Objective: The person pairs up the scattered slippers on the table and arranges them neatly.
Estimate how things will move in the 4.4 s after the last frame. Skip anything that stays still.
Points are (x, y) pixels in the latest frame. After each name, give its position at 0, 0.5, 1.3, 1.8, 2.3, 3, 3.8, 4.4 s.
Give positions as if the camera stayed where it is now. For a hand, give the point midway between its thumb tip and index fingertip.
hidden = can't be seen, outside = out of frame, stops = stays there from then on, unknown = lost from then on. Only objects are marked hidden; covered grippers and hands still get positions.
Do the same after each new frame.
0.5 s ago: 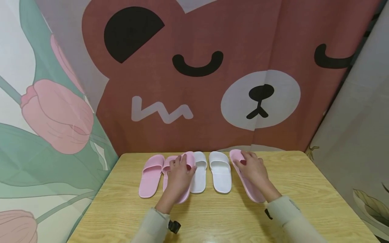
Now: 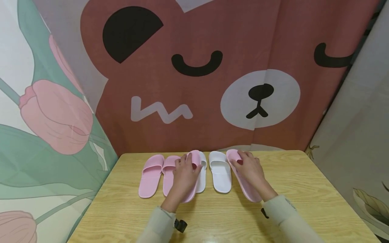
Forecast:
pink slipper: (191, 177) (201, 177) (211, 177) (220, 176) (226, 174) (237, 172) (244, 172) (246, 174)
pink slipper: (244, 176) (244, 176) (244, 176) (246, 175) (251, 175) (259, 175) (268, 176) (267, 178)
left hand: (198, 159) (206, 160) (218, 159) (225, 158) (232, 157) (242, 155) (249, 156) (249, 159)

